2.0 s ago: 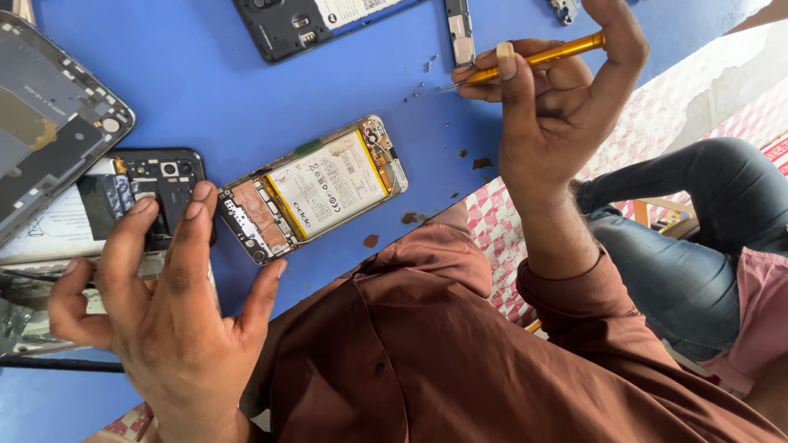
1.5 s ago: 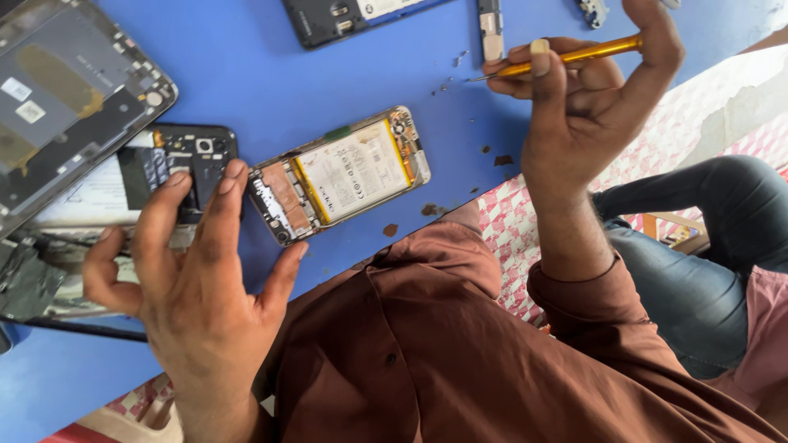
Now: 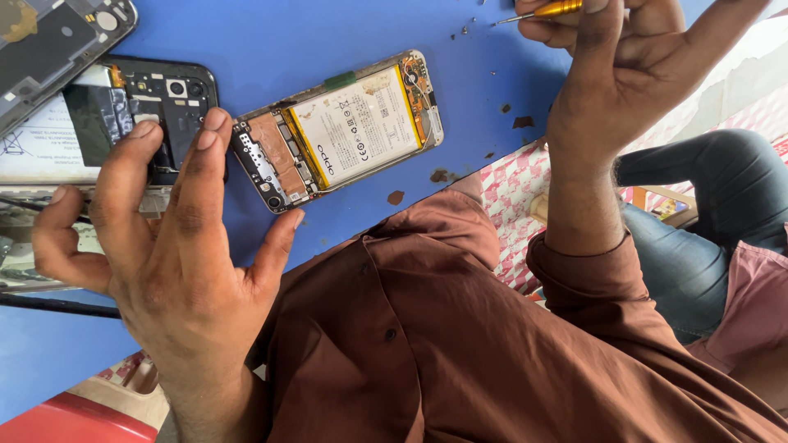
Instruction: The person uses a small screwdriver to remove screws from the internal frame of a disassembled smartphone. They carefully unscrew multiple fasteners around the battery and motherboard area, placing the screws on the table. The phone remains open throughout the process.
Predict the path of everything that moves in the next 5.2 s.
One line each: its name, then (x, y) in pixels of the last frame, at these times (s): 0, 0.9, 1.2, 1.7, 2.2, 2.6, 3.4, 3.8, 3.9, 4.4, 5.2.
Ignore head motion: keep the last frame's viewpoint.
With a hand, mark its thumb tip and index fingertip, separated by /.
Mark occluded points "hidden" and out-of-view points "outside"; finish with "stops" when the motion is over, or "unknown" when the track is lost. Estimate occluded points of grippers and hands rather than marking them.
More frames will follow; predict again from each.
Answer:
orange precision screwdriver: (569, 6) hidden hidden hidden (599, 17) (454, 60) (419, 77) (422, 84) (421, 88) (415, 89) (429, 160)
left hand: (302, 217)/(212, 140) (296, 223)/(205, 141) (295, 228)/(205, 145) (289, 229)/(198, 149) (294, 250)/(181, 171) (244, 184)/(224, 154) (269, 186)/(260, 173) (261, 187)/(260, 180) (261, 186)/(258, 180) (263, 186)/(251, 179) (272, 196)/(258, 191)
right hand: outside outside outside outside (597, 3)/outside (430, 72)/(464, 8) (414, 81)/(399, 64) (413, 78)/(393, 72) (411, 82)/(393, 67) (406, 84)/(388, 73) (417, 184)/(414, 135)

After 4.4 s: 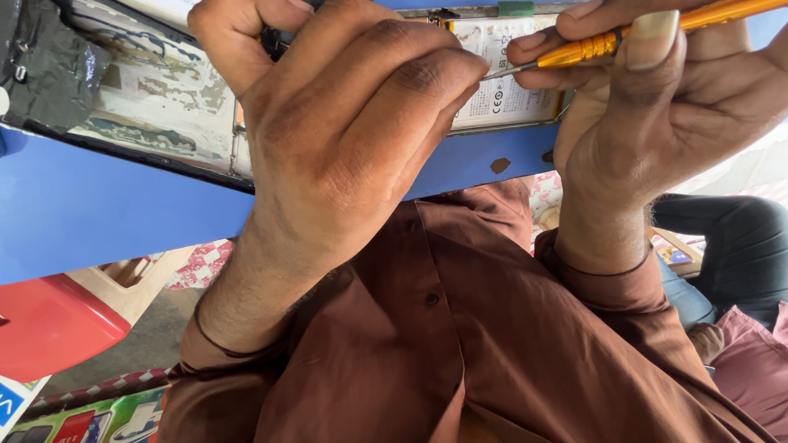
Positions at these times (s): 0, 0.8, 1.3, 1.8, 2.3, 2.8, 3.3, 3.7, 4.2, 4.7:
orange precision screwdriver: (643, 36) (628, 113) (620, 115) (607, 116) (588, 122) (590, 109) (594, 100) (602, 85) (609, 61) (610, 51)
left hand: (442, 92)/(451, 76) (455, 102)/(457, 89) (451, 95)/(452, 85) (427, 85)/(436, 72) (406, 79)/(414, 69) (408, 80)/(415, 71) (403, 100)/(422, 65) (414, 114)/(425, 77) (421, 112)/(426, 85) (429, 114)/(431, 65)
right hand: (664, 19)/(598, 19) (619, 130)/(604, 88) (627, 130)/(665, 82) (599, 120)/(598, 88) (568, 121)/(561, 107) (579, 107)/(566, 94) (578, 70)/(562, 69) (580, 79)/(565, 105) (583, 52)/(578, 112) (580, 50)/(571, 69)

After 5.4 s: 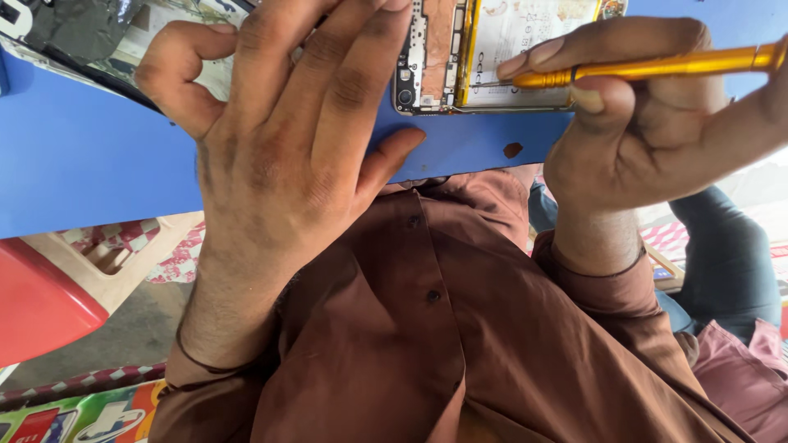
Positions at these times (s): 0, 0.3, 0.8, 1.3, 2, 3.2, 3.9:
orange precision screwdriver: (634, 70) (615, 71) (591, 70) (579, 71) (535, 84) (483, 93) (488, 90)
left hand: (383, 137)/(368, 39) (384, 128)/(371, 27) (388, 121)/(363, 29) (387, 127)/(357, 26) (386, 125)/(353, 35) (379, 122)/(351, 45) (375, 124)/(348, 39)
right hand: (607, 85)/(696, 28) (592, 78)/(767, 28) (571, 70)/(601, 53) (559, 79)/(577, 44) (497, 100)/(608, 58) (434, 128)/(492, 69) (442, 103)/(494, 41)

